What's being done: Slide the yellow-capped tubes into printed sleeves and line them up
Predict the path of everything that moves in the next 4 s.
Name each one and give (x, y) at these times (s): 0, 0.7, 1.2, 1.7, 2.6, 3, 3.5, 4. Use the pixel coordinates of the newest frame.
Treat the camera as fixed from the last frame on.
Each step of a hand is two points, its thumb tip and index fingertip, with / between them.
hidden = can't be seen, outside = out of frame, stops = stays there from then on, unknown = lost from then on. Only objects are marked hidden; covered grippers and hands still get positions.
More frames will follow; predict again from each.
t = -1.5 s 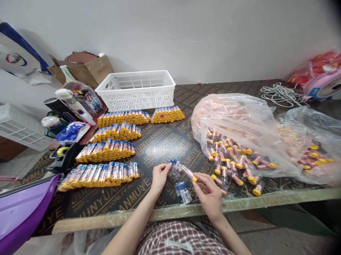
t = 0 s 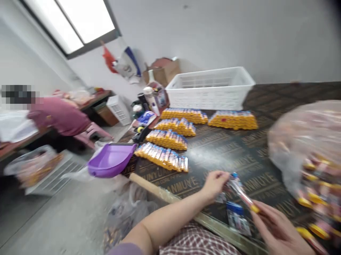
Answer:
yellow-capped tube: (246, 200) (247, 207) (251, 210) (251, 210) (236, 177) stops
blue printed sleeve: (231, 183) (245, 201) (250, 205) (250, 204) (236, 176) stops
yellow-capped tube: outside outside outside outside (327, 238) (320, 225) (273, 200) (259, 198)
blue printed sleeve: hidden hidden hidden hidden (218, 193) (223, 186) (228, 178) (234, 179)
left hand: (230, 174)/(229, 178) (251, 199)/(249, 203) (259, 206)/(253, 207) (260, 206)/(253, 208) (224, 190)/(217, 183) (230, 185)/(220, 179) (231, 176)/(229, 178) (231, 173)/(228, 178)
right hand: (251, 213)/(250, 203) (247, 219)/(249, 186) (251, 223)/(257, 190) (251, 222)/(259, 190) (296, 221)/(300, 222) (295, 217)/(296, 210) (267, 213)/(265, 202) (261, 214)/(256, 200)

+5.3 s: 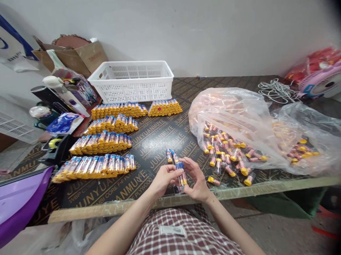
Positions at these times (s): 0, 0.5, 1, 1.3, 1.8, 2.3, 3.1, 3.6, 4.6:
yellow-capped tube: (182, 175) (165, 155) (169, 153) stops
blue printed sleeve: (181, 172) (165, 154) (169, 152) stops
yellow-capped tube: hidden hidden hidden hidden (213, 159) (210, 160) (203, 162) (187, 160) (181, 176)
blue printed sleeve: hidden hidden (178, 182) (178, 182) (179, 182) (174, 164) (177, 180) (170, 159) (180, 173)
left hand: (185, 171)/(183, 174) (170, 154)/(164, 150) (171, 153)/(170, 155) (175, 180)/(172, 179) (171, 178)/(171, 180) (175, 167)/(168, 164) (175, 176)/(171, 178) (169, 156)/(167, 158) (182, 170)/(182, 172)
right hand: (184, 184)/(185, 160) (180, 158)/(179, 151) (191, 154)/(190, 148) (208, 154)/(212, 149) (212, 160)/(207, 158) (197, 163)/(193, 154) (197, 167)/(193, 160) (191, 170)/(188, 163) (184, 184)/(183, 159)

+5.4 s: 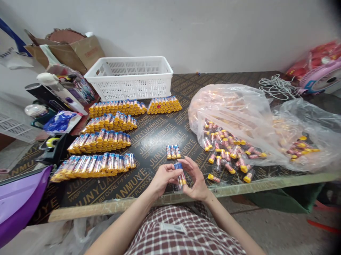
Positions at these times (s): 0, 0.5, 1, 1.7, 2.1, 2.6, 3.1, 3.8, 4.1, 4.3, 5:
yellow-capped tube: (181, 175) (163, 151) stops
blue printed sleeve: (180, 172) (163, 150) stops
yellow-capped tube: (214, 178) (214, 178) (212, 175) (186, 163) (186, 164) (179, 168) (182, 175) (159, 150) stops
blue printed sleeve: hidden (177, 181) (177, 179) (170, 159) (169, 156) (175, 161) (181, 172) (160, 150) stops
yellow-capped tube: (213, 157) (213, 157) (213, 157) (213, 157) (213, 157) (213, 157) (213, 157) (213, 157) (212, 159) (211, 159) (196, 159)
blue printed sleeve: hidden hidden hidden hidden hidden hidden hidden hidden (178, 181) (178, 180) (175, 168)
left hand: (184, 171)/(182, 171) (168, 149)/(161, 145) (172, 177)/(171, 177) (171, 160)/(168, 158) (166, 154)/(165, 159) (177, 162)/(176, 160) (185, 172)/(184, 171) (166, 151)/(161, 153) (164, 150)/(159, 153) (176, 172)/(172, 171) (174, 166)/(170, 167)
right hand: (184, 185)/(186, 159) (192, 169)/(194, 154) (209, 176)/(205, 168) (193, 170)/(189, 165) (191, 172)/(188, 165) (187, 174)/(185, 161) (186, 185)/(184, 160) (185, 176)/(191, 153) (198, 160)/(200, 153) (206, 157)/(211, 153) (199, 164)/(197, 159)

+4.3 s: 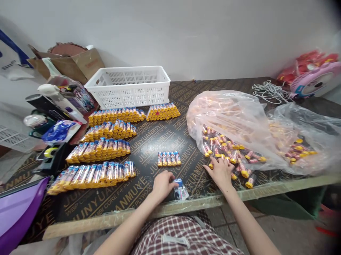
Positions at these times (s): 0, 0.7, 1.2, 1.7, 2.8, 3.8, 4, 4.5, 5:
yellow-capped tube: (212, 165) (196, 166) (186, 170) (177, 171) (184, 183) (156, 159) stops
blue printed sleeve: (180, 188) (176, 176) (170, 165) (170, 165) (183, 180) (156, 159) stops
yellow-capped tube: hidden (206, 149) (206, 149) (206, 149) (206, 149) (208, 157) (208, 158) (208, 170) (189, 171)
blue printed sleeve: hidden hidden hidden hidden hidden (180, 189) (180, 187) (179, 184) (171, 166)
left hand: (177, 180)/(173, 179) (175, 174)/(171, 175) (168, 161)/(166, 164) (170, 162)/(169, 163) (186, 179)/(184, 181) (178, 182)/(175, 181) (175, 183)/(175, 185) (177, 178)/(172, 179) (170, 164)/(169, 166)
right hand: (206, 163)/(211, 158) (200, 170)/(197, 165) (192, 179)/(188, 170) (187, 182)/(180, 174) (189, 194)/(185, 167) (204, 150)/(203, 147) (207, 160)/(205, 156) (206, 171)/(205, 167) (193, 179)/(190, 171)

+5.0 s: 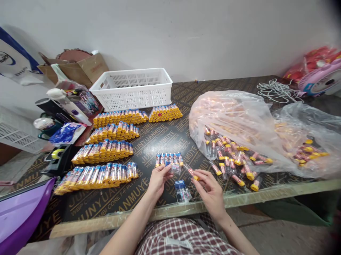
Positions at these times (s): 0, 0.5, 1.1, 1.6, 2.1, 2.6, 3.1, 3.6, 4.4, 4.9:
yellow-capped tube: (191, 173) (180, 177) (181, 179) (180, 180) (183, 182) (183, 182) (151, 159) (158, 160) stops
blue printed sleeve: (173, 167) (171, 170) (178, 175) (178, 177) (181, 179) (181, 179) (151, 158) (158, 159) stops
yellow-capped tube: (216, 169) (216, 169) (216, 169) (216, 169) (216, 169) (216, 169) (216, 169) (216, 169) (206, 170) (198, 172)
left hand: (173, 166)/(171, 168) (172, 164)/(173, 168) (185, 178)/(184, 177) (185, 176)/(187, 180) (186, 177)/(188, 178) (186, 178)/(188, 180) (158, 157)/(152, 153) (159, 154)/(158, 157) (177, 185)/(177, 185) (176, 186)/(176, 186)
right hand: (196, 181)/(192, 173) (190, 187)/(183, 179) (189, 186)/(188, 166) (189, 190)/(182, 166) (190, 192)/(185, 166) (189, 193)/(186, 166) (186, 164)/(186, 154) (192, 157)/(190, 151) (205, 170)/(202, 165) (197, 171)/(196, 169)

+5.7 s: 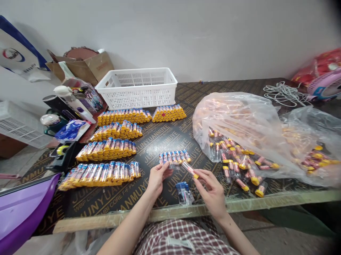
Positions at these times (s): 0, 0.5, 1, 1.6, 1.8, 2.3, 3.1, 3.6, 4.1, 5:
yellow-capped tube: (190, 170) (181, 175) (184, 184) (185, 185) (184, 185) (155, 157) stops
blue printed sleeve: (174, 166) (173, 167) (183, 180) (184, 181) (183, 181) (154, 156) (156, 158) stops
yellow-capped tube: (227, 174) (227, 174) (227, 174) (227, 174) (227, 174) (227, 174) (220, 169) (199, 170) (188, 169) (180, 174)
blue printed sleeve: hidden hidden hidden hidden hidden (184, 193) (185, 192) (178, 176) (169, 164) (169, 164)
left hand: (170, 162)/(170, 167) (176, 166)/(174, 164) (186, 178)/(187, 178) (187, 179)/(187, 179) (187, 179)/(187, 179) (164, 158)/(158, 156) (181, 187)/(180, 189) (178, 173)/(172, 174) (169, 161)/(168, 165) (174, 165)/(171, 164)
right hand: (197, 180)/(193, 172) (190, 183)/(183, 175) (189, 193)/(184, 168) (190, 195)/(187, 168) (190, 195)/(187, 167) (192, 180)/(197, 159) (217, 168)/(218, 161) (201, 172)/(200, 169) (195, 178)/(192, 172) (189, 181)/(184, 179)

